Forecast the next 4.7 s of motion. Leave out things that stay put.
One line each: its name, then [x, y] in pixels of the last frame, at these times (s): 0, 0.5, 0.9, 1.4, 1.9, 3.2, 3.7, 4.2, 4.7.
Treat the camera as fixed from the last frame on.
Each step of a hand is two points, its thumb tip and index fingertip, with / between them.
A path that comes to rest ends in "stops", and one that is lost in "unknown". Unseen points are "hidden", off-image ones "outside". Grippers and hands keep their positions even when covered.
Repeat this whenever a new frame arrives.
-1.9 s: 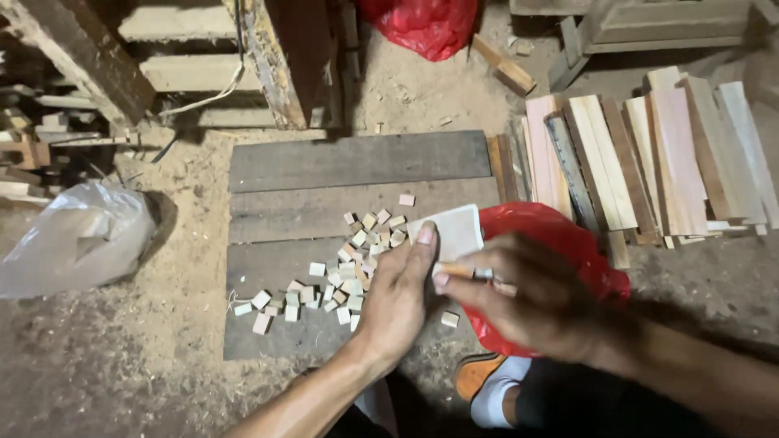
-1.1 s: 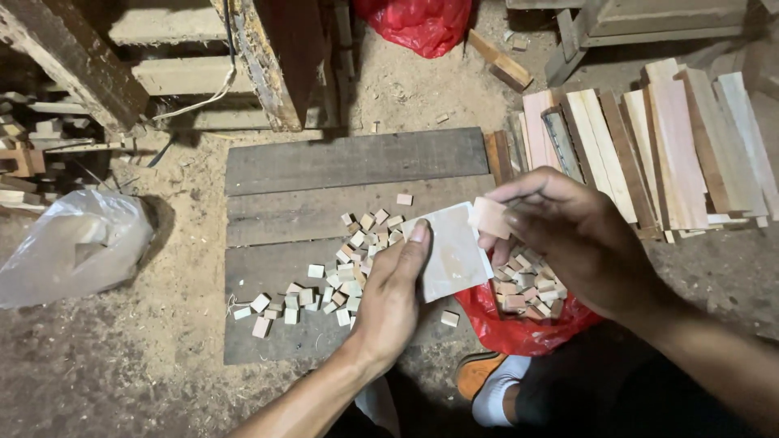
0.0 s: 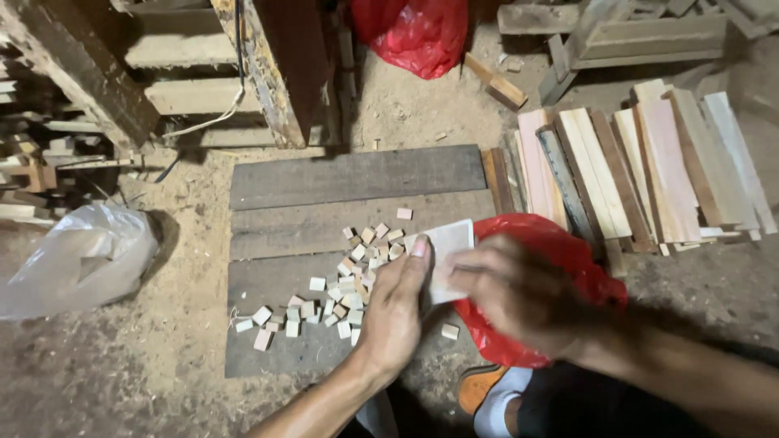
small pinkish wooden block: [455, 269] [460, 272] [462, 264] hidden hidden [453, 262] [485, 215] [494, 234] hidden
left hand: [422, 253]/[449, 284] [426, 250]/[455, 280] [427, 252]/[444, 291] [427, 254]/[440, 297] [423, 250]/[455, 276] [419, 249]/[432, 291] [411, 250]/[442, 278] [421, 258]/[445, 290] [429, 262]/[445, 303]
right hand: [470, 280]/[458, 278] [465, 272]/[467, 284] [465, 272]/[469, 276] [457, 306]/[437, 299] [468, 269]/[457, 257] [470, 278]/[458, 270] [498, 230]/[491, 199] [510, 237]/[494, 222] [464, 294]/[449, 292]

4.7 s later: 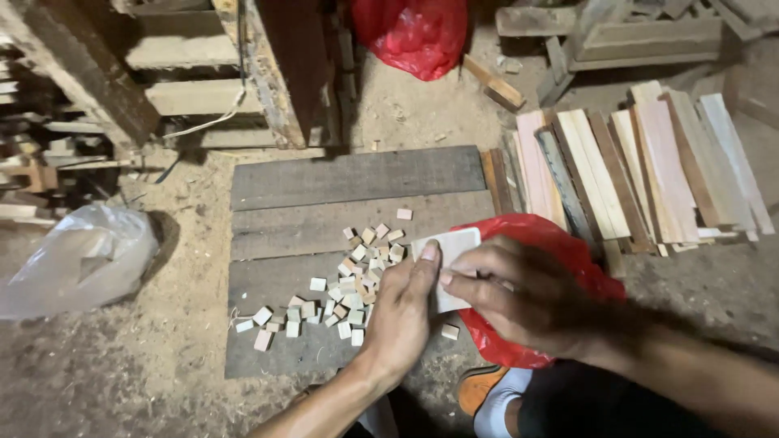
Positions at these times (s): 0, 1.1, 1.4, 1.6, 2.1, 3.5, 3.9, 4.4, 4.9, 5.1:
small pinkish wooden block: hidden hidden [509, 221] [496, 229] [487, 242] hidden [469, 247] [466, 230] [519, 203] [508, 208]
left hand: [431, 254]/[447, 295] [435, 249]/[451, 293] [427, 249]/[462, 254] [421, 245]/[456, 263] [422, 242]/[455, 262] [430, 256]/[435, 304] [431, 254]/[445, 297] [425, 244]/[431, 293] [422, 241]/[446, 273] [423, 245]/[435, 290]
right hand: [465, 286]/[450, 283] [455, 296]/[446, 288] [504, 230]/[493, 204] [493, 252]/[492, 200] [490, 258]/[478, 231] [464, 296]/[454, 281] [473, 252]/[474, 252] [470, 239]/[461, 228] [526, 211]/[505, 181] [510, 233]/[500, 179]

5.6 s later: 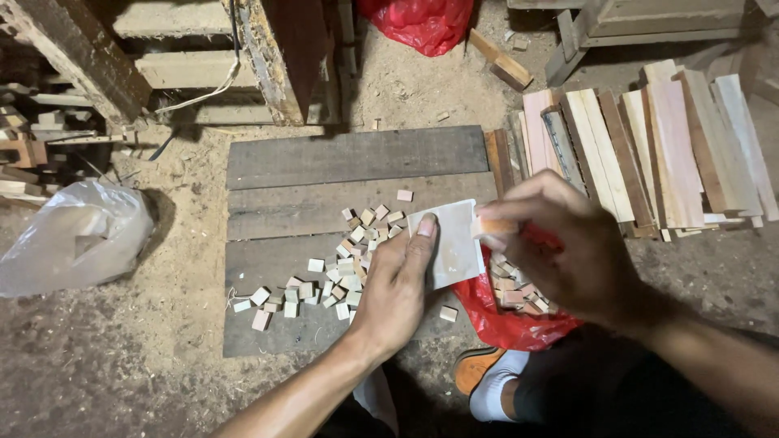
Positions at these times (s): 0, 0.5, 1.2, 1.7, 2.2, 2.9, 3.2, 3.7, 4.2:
folded white sandpaper: [450, 245] [460, 260] [405, 214] [381, 216] [440, 210] [496, 242] [490, 235] [501, 241] [504, 247]
small pinkish wooden block: [495, 225] [489, 207] [480, 183] [422, 191] [387, 195] stops
left hand: [425, 229]/[446, 269] [439, 240]/[442, 286] [379, 204]/[396, 249] [364, 201]/[393, 239] [420, 195]/[435, 237] [491, 221]/[492, 256] [484, 215]/[490, 245] [498, 221]/[499, 256] [503, 224]/[503, 245]
right hand: [492, 245]/[484, 222] [476, 236]/[471, 230] [473, 193]/[458, 170] [411, 253]/[419, 263] [451, 265]/[445, 263] [505, 289]/[504, 272] [501, 296]/[501, 271] [487, 269]/[489, 256] [478, 271]/[498, 247]

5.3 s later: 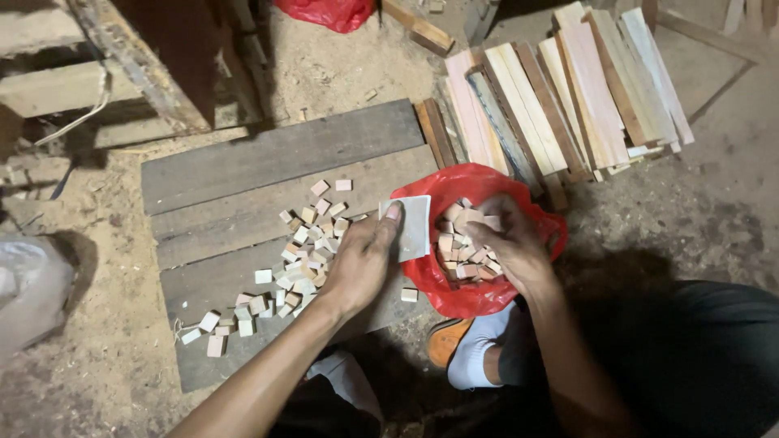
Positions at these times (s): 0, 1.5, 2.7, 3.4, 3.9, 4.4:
folded white sandpaper: [409, 227] [342, 247] [339, 248] [334, 239] [337, 244] [346, 243]
small pinkish wooden block: [482, 223] [360, 252] [345, 219] [336, 255] [344, 249] [347, 227]
left hand: [391, 212]/[409, 244] [309, 241]/[360, 253] [307, 239]/[346, 266] [304, 230]/[333, 279] [313, 234]/[342, 273] [310, 223]/[341, 267]
right hand: [470, 226]/[482, 212] [382, 271]/[363, 260] [340, 234]/[382, 226] [335, 268]/[349, 263] [343, 258]/[342, 245] [347, 231]/[353, 217]

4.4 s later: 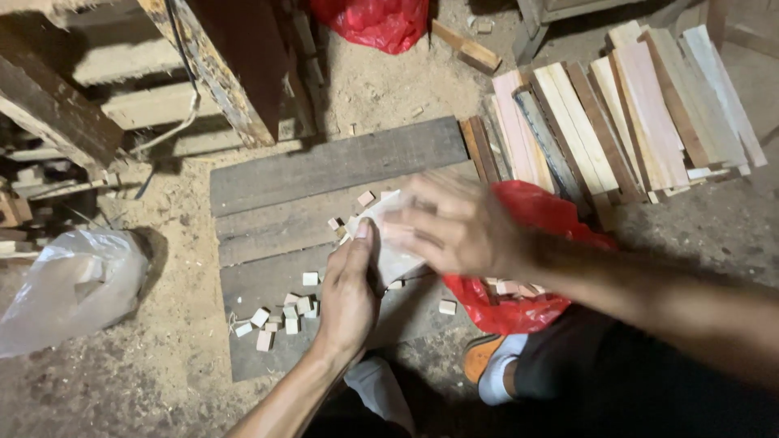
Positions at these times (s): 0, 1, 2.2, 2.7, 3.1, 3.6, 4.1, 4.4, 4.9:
folded white sandpaper: [392, 243] [394, 251] [385, 247] [386, 248] [392, 247] [404, 261] [402, 253] [396, 240] [402, 243]
small pinkish wooden block: [394, 229] [380, 222] [396, 235] [398, 235] [397, 252] [405, 237] [409, 226] [414, 248] [403, 269]
left hand: [362, 224]/[386, 265] [365, 237]/[397, 231] [364, 232]/[390, 268] [365, 234]/[381, 274] [359, 236]/[376, 279] [375, 243]/[413, 253] [374, 242]/[406, 259] [373, 238]/[404, 268] [374, 242]/[393, 277]
right hand: [394, 232]/[400, 220] [388, 213]/[385, 217] [398, 240]/[395, 222] [399, 246]/[400, 230] [409, 254]/[397, 245] [420, 247]/[404, 220] [418, 246]/[414, 219] [417, 252]/[431, 241] [409, 280]/[410, 277]

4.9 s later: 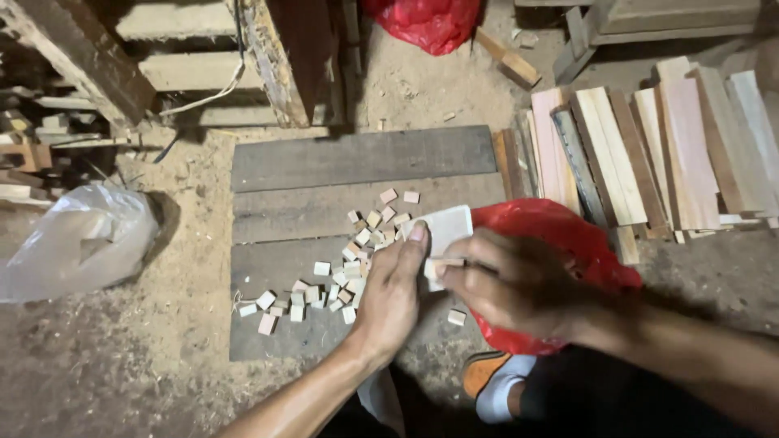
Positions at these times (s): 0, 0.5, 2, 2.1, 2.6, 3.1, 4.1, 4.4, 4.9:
folded white sandpaper: [446, 241] [441, 247] [437, 248] [437, 247] [437, 234] [441, 244] [403, 222] [412, 229] [439, 242]
small pinkish wooden block: [443, 268] [464, 210] [443, 232] [442, 230] [445, 250] [450, 224] [477, 214] [486, 211] [462, 239]
left hand: [418, 236]/[432, 274] [413, 237]/[420, 285] [414, 235]/[441, 240] [418, 234]/[447, 249] [415, 231]/[443, 260] [417, 229]/[420, 275] [382, 208]/[414, 250] [390, 218]/[425, 237] [411, 223]/[446, 241]
right hand: [446, 279]/[451, 277] [480, 231]/[462, 216] [453, 249]/[451, 218] [452, 247]/[443, 228] [455, 269]/[450, 269] [454, 232]/[460, 225] [451, 227]/[450, 212] [465, 222]/[457, 189] [460, 265]/[446, 228]

